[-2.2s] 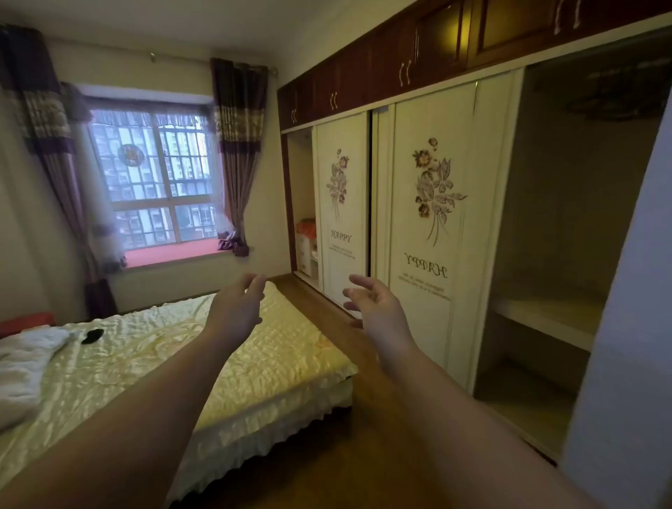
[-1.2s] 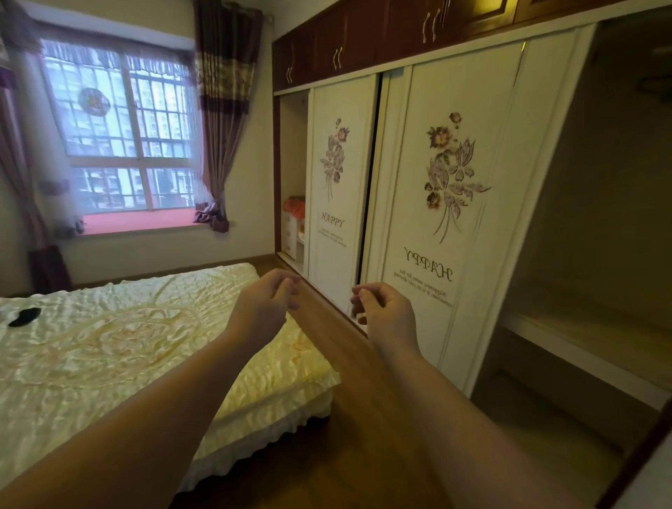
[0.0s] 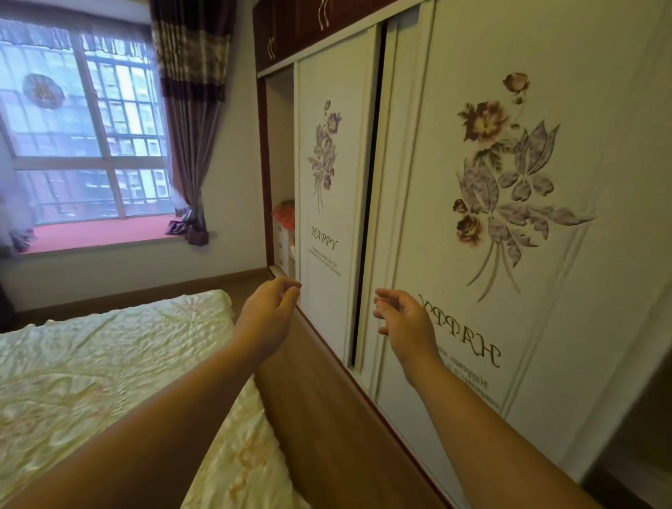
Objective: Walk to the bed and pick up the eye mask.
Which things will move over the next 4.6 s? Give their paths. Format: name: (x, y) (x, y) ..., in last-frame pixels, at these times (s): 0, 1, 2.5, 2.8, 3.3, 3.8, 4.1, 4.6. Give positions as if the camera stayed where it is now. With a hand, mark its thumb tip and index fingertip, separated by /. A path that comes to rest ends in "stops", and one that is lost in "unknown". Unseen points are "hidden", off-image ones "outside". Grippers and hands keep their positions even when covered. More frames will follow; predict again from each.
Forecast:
left hand: (295, 284)/(301, 284) (306, 211)/(307, 211) (239, 181)/(239, 182) (234, 174)/(233, 175) (208, 174)/(209, 175) (169, 172)/(171, 174) (146, 169)/(149, 174) (119, 170)/(123, 175)
right hand: (381, 299)/(376, 290) (344, 208)/(342, 204) (261, 180)/(259, 178) (252, 173)/(250, 172) (224, 175)/(222, 175) (186, 171)/(185, 169) (162, 168)/(161, 169) (124, 168)/(128, 172)

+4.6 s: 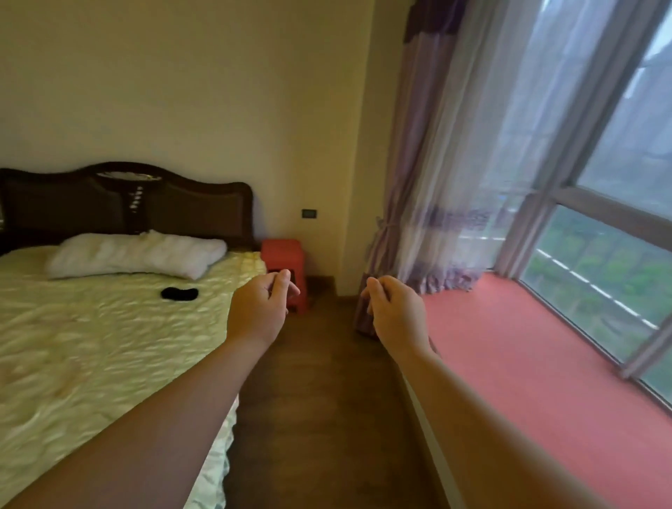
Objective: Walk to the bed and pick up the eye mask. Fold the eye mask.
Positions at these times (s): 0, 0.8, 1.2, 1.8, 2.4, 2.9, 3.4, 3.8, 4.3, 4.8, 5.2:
black and light blue eye mask: (180, 294) (180, 294) (180, 294) (180, 294) (180, 294) (181, 293) (180, 303) (171, 282) (170, 241) (170, 219) (162, 214)
left hand: (284, 270)/(297, 294) (197, 197)/(204, 203) (197, 187)/(204, 191) (171, 195)/(170, 198) (156, 227)/(154, 230) (161, 263)/(158, 266) (164, 278)/(161, 281) (155, 258)/(145, 258) (146, 219)/(149, 228) (158, 203)/(158, 202) (153, 202)/(156, 202)
right hand: (373, 278)/(364, 298) (254, 191)/(251, 201) (235, 181)/(233, 185) (190, 195)/(190, 196) (174, 232)/(172, 231) (181, 276)/(180, 279) (186, 290)/(185, 290) (175, 266)/(171, 266) (173, 222)/(168, 222) (177, 200)/(172, 202) (167, 190)/(162, 195)

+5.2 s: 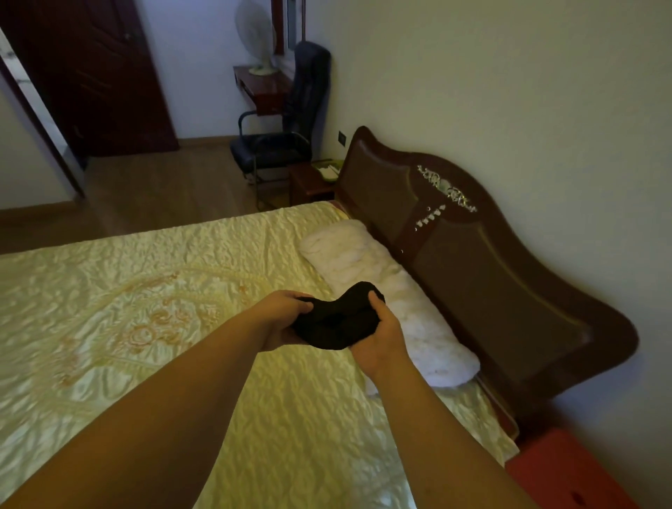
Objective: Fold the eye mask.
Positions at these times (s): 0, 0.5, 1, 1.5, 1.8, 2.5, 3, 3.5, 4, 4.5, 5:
black and light blue eye mask: (337, 320) (322, 304) (316, 310) (289, 312) (254, 316) (189, 314) outside hidden hidden hidden hidden
left hand: (310, 309)/(321, 307) (304, 261)/(329, 289) (309, 312)/(324, 296) (273, 314)/(288, 279) (228, 317)/(238, 307) (162, 321)/(192, 302) outside unknown
right hand: (364, 296)/(352, 297) (340, 273)/(323, 274) (318, 303)/(344, 270) (287, 315)/(289, 303) (245, 323)/(249, 304) (198, 319)/(181, 305) outside unknown

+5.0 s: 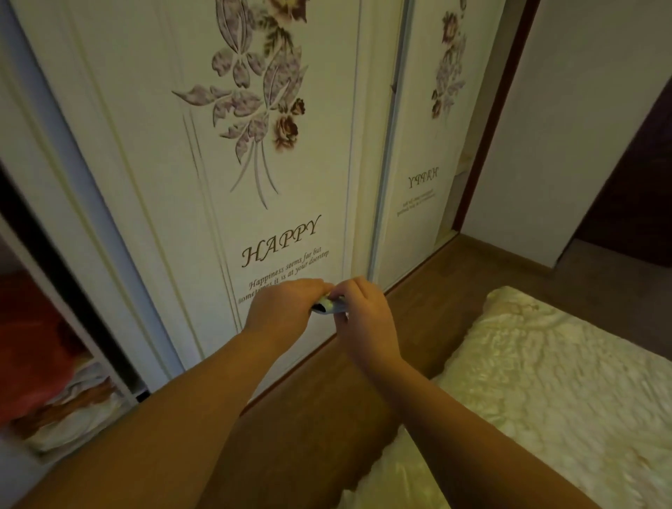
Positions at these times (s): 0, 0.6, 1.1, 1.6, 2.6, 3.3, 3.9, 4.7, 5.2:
black and light blue eye mask: (329, 305) (338, 230) (431, 185) (481, 169) (570, 145) (629, 146) outside outside outside
left hand: (318, 302)/(334, 289) (337, 219)/(349, 222) (426, 183)/(438, 178) (476, 166)/(487, 161) (565, 148)/(576, 141) (626, 146)/(636, 143) outside outside outside
right hand: (329, 304)/(332, 296) (345, 228)/(346, 228) (435, 187)/(436, 183) (484, 169)/(485, 166) (576, 145)/(576, 142) (629, 147)/(633, 144) outside outside outside

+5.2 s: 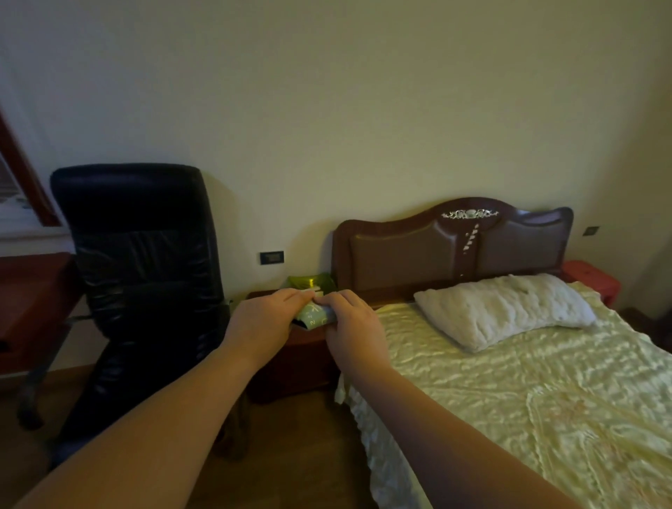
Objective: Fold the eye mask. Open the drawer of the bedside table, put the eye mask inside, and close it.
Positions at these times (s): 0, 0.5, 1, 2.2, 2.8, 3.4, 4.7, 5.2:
black and light blue eye mask: (313, 316) (335, 269) (314, 290) (316, 338) (312, 345) (316, 362) (296, 389) (296, 391)
red-brown wooden drawer: (296, 382) (296, 382) (296, 382) (296, 382) (295, 376) (296, 383) (299, 397) (299, 397)
left hand: (287, 322)/(311, 294) (314, 279)/(326, 256) (284, 291)/(288, 269) (301, 376)/(303, 375) (299, 375)/(300, 374) (301, 375)/(301, 379) (306, 401)/(307, 410) (303, 400)/(301, 409)
right hand: (332, 324)/(316, 300) (347, 256)/(328, 264) (314, 281)/(318, 279) (318, 338)/(319, 330) (314, 344)/(314, 337) (316, 358)/(318, 351) (299, 383)/(298, 379) (301, 382)/(300, 379)

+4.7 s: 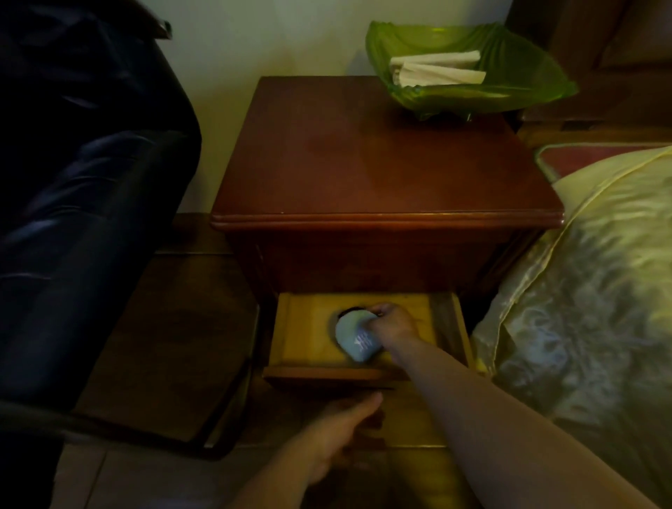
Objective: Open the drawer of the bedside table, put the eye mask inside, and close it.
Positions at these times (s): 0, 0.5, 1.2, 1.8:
left hand: (387, 397)/(382, 410) (374, 385)/(365, 399) (320, 385)/(341, 388) (311, 464)/(350, 401)
right hand: (367, 321)/(365, 312) (372, 319)/(369, 310) (360, 438)/(321, 415) (426, 429)/(384, 395)

